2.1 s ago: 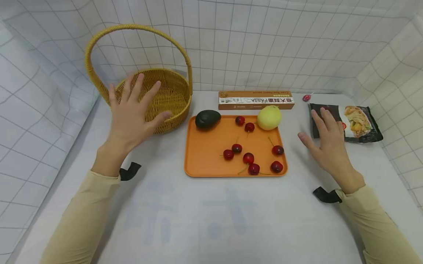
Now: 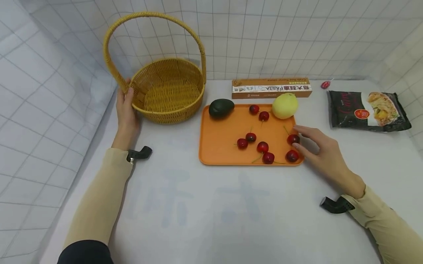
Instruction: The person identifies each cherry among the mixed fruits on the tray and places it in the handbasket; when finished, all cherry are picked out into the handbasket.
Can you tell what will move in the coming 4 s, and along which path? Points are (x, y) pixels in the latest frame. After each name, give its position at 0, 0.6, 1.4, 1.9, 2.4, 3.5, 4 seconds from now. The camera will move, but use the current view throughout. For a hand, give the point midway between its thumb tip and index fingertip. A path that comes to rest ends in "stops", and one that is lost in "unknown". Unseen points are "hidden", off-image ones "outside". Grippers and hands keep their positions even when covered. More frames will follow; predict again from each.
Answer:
red cherry: (293, 139) (293, 139) (293, 140) (294, 139) (293, 138) (256, 116) (205, 92)
right hand: (288, 139) (285, 140) (284, 140) (286, 140) (286, 140) (246, 116) (195, 92)

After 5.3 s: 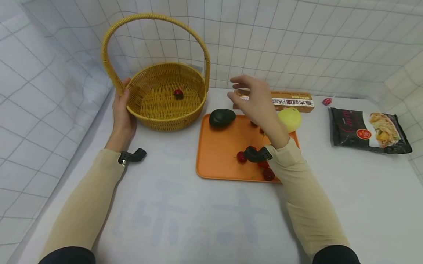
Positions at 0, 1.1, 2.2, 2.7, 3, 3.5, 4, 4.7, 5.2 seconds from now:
red cherry: (254, 123) (248, 125) (242, 111) (211, 100) (192, 100) (182, 96) stops
right hand: (223, 88) (240, 123) (232, 113) (200, 102) (183, 100) (200, 100) (230, 116) (256, 123) (253, 130)

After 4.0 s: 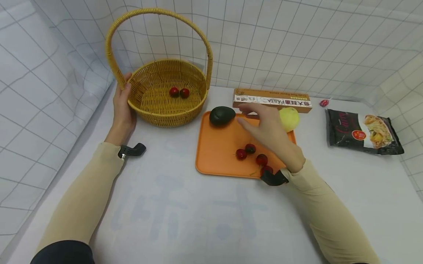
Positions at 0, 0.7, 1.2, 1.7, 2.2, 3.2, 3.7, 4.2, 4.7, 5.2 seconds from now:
red cherry: (265, 128) (265, 128) (260, 128) (246, 134) (244, 135) (204, 100) (183, 105) stops
right hand: (231, 114) (255, 121) (252, 128) (238, 135) (236, 135) (197, 101) (186, 97) (211, 111) (233, 126) (242, 135)

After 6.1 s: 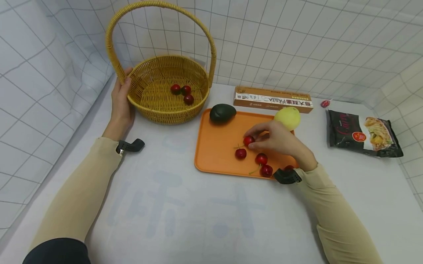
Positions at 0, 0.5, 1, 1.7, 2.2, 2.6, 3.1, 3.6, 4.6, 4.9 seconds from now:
red cherry: (249, 141) (249, 138) (242, 125) (191, 100) (171, 98) stops
right hand: (240, 142) (240, 140) (233, 127) (184, 101) (177, 104) (201, 112) (224, 129) (230, 140) (228, 151) (228, 149)

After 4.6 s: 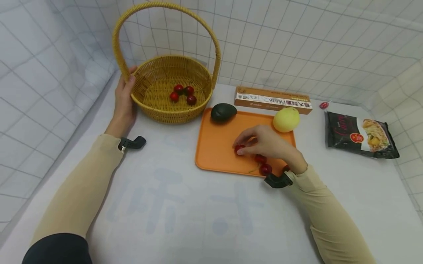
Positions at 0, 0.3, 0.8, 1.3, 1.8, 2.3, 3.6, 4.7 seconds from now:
red cherry: (239, 150) (239, 147) (239, 145) (238, 145) (234, 145) (229, 138) (162, 98) (149, 90)
right hand: (229, 149) (229, 148) (230, 147) (229, 147) (226, 146) (221, 140) (163, 85) (207, 113)

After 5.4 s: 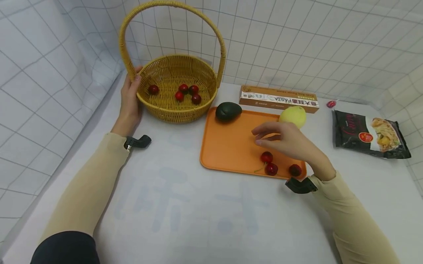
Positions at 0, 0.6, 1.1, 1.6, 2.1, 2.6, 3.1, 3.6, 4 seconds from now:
red cherry: (266, 157) (266, 157) (264, 149) (259, 145) (259, 137) (240, 118) (205, 98) (178, 90) (178, 79)
right hand: (247, 139) (257, 151) (255, 150) (252, 146) (251, 139) (233, 119) (198, 98) (171, 89) (173, 78)

